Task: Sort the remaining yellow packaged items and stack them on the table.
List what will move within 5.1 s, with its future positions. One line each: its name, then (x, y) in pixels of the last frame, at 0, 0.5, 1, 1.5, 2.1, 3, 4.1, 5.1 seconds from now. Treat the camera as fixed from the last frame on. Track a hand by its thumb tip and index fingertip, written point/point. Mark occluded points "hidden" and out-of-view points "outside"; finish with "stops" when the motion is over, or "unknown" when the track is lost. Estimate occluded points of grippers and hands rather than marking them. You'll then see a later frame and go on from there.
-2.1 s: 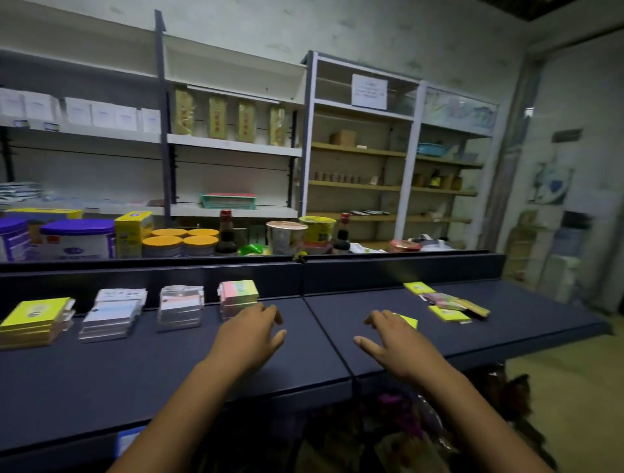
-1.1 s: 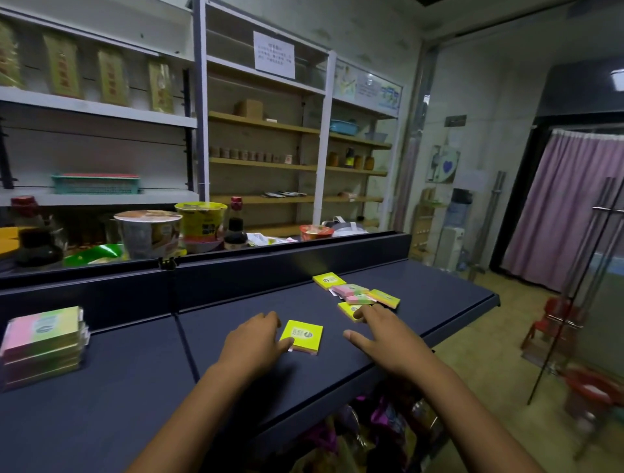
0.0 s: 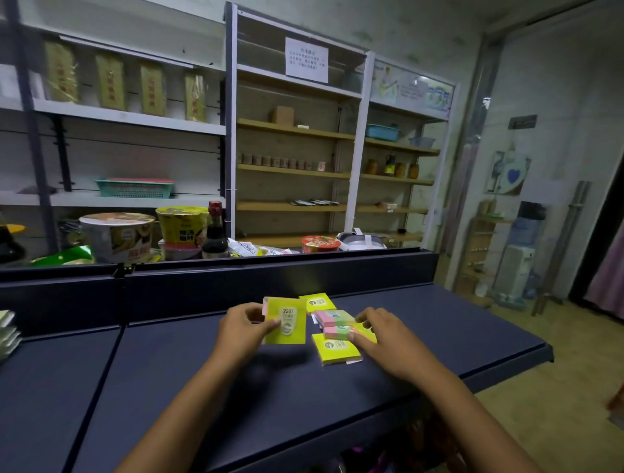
yellow sticky note pack: (286, 321) (292, 305) (278, 297) (269, 298) (184, 335) outside outside outside
pastel striped sticky note pack: (334, 318) (334, 318) (332, 317) (327, 309) (282, 326) outside outside outside
left hand: (279, 323)/(275, 318) (282, 307)/(283, 302) (269, 299)/(269, 295) (261, 304)/(259, 297) (165, 359)/(151, 327) outside outside outside
right hand: (348, 331)/(355, 319) (345, 311)/(351, 309) (333, 313)/(346, 304) (335, 310)/(341, 299) (301, 343)/(302, 320) outside outside outside

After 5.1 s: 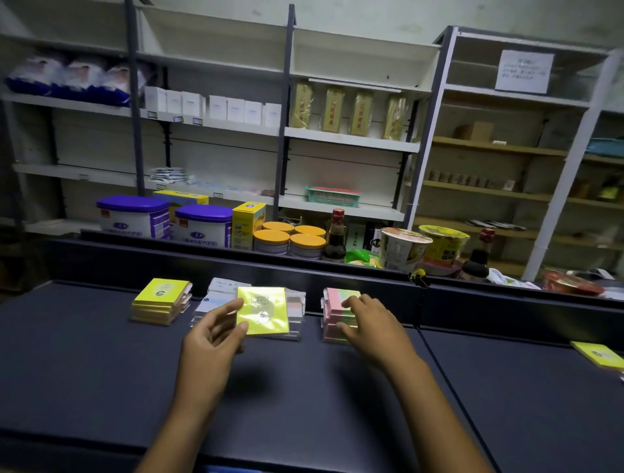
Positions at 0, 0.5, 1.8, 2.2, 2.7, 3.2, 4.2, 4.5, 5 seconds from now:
yellow sticky note pack: (262, 310) (177, 322) (159, 286) stops
left hand: (243, 325)/(242, 301) (154, 340)/(154, 316) (142, 287)/(150, 278) (148, 284)/(153, 275) (259, 319)/(262, 312) (433, 418)/(424, 394) outside outside outside
right hand: (338, 318)/(343, 299) (264, 327)/(274, 305) (197, 281)/(209, 268) (207, 292)/(219, 278) (311, 333)/(330, 317) (532, 459)/(550, 428) outside outside outside

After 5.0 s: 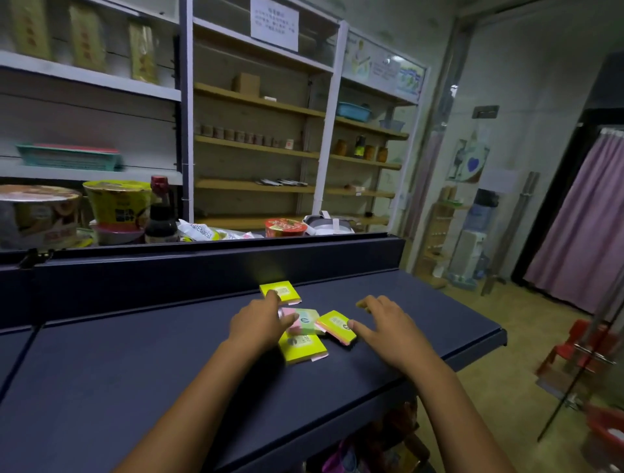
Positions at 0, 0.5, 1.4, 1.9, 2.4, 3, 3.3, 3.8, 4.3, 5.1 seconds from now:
pastel striped sticky note pack: (303, 320) (304, 318) (294, 273) (294, 275) (282, 289) (106, 338) outside outside hidden outside
yellow sticky note pack: (337, 327) (337, 327) (338, 331) (340, 325) (340, 325) (246, 342) (182, 363) outside outside outside
left hand: (295, 312)/(276, 303) (297, 315)/(290, 302) (279, 281)/(274, 272) (279, 283)/(274, 272) (266, 300)/(260, 287) (58, 361)/(53, 333) outside unknown
right hand: (348, 318)/(357, 303) (340, 317)/(346, 304) (340, 334)/(353, 316) (335, 339)/(351, 311) (352, 343)/(359, 325) (260, 372)/(274, 344) (195, 401)/(217, 359) outside/(9, 451) outside outside

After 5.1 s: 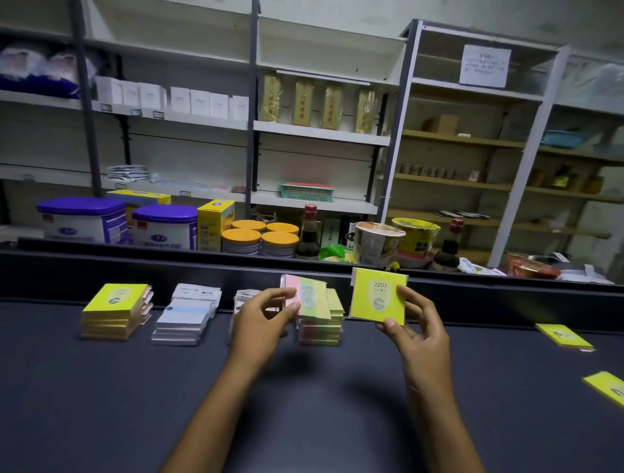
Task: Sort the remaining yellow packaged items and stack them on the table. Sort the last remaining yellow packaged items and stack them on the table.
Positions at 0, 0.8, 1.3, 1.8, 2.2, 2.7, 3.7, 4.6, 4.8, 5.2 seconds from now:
pastel striped sticky note pack: (306, 296) (330, 293) (325, 296) stops
yellow sticky note pack: (378, 296) (391, 287) (360, 284) (234, 271) (136, 262) (100, 264) (96, 291) (99, 296) (99, 296) hidden
left hand: (296, 303)/(297, 292) (326, 295)/(320, 288) (305, 294)/(302, 285) (185, 285)/(184, 277) (101, 278)/(104, 271) (75, 283)/(77, 276) (64, 289)/(65, 281) (242, 336)/(242, 320) (309, 376)/(305, 353) (485, 465)/(469, 429)
right hand: (386, 319)/(398, 287) (395, 306)/(405, 280) (364, 304)/(375, 275) (245, 291)/(253, 260) (154, 282)/(163, 251) (118, 281)/(126, 254) (113, 303)/(121, 289) (315, 370)/(339, 345) (400, 413)/(426, 380) outside

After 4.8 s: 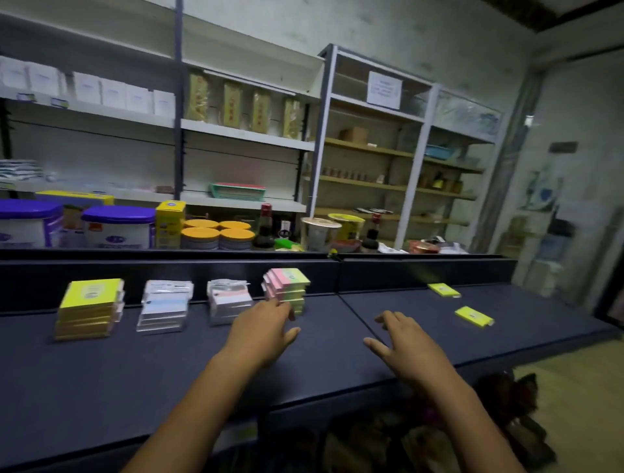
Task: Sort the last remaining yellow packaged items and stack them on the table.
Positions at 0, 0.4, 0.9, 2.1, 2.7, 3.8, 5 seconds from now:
yellow sticky note pack: (474, 316) (474, 316) (474, 316) (479, 315) (459, 287) (443, 270) (401, 284)
left hand: (302, 323)/(294, 310) (412, 344)/(402, 332) (460, 320)/(452, 310) (479, 313)/(464, 295) (457, 289)/(452, 280) (442, 273)/(433, 269) (398, 295)/(388, 281)
right hand: (363, 333)/(374, 314) (474, 360)/(481, 342) (513, 338)/(524, 323) (515, 307)/(520, 293) (489, 300)/(492, 288) (445, 291)/(462, 288) (465, 308)/(473, 285)

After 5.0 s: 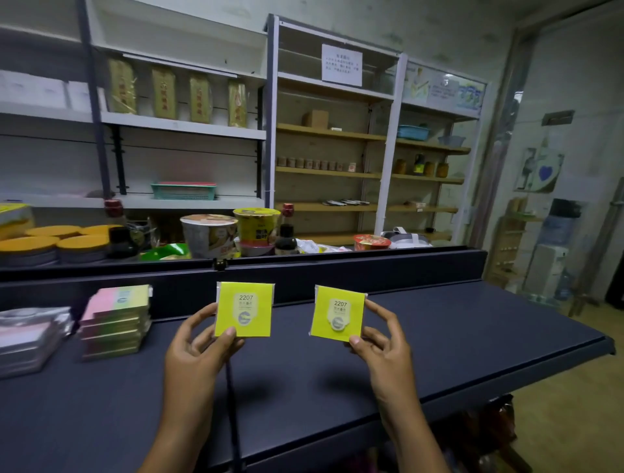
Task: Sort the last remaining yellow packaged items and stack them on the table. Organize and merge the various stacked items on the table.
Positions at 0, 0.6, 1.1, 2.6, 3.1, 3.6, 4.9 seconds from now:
yellow sticky note pack: (245, 309) (67, 345) outside outside outside outside outside
yellow sticky note pack: (338, 314) (193, 324) (4, 339) outside outside outside hidden
left hand: (232, 327)/(219, 306) (42, 376)/(13, 346) outside outside outside outside outside
right hand: (350, 339)/(361, 303) (224, 350)/(237, 306) (59, 364)/(71, 309) outside outside outside outside

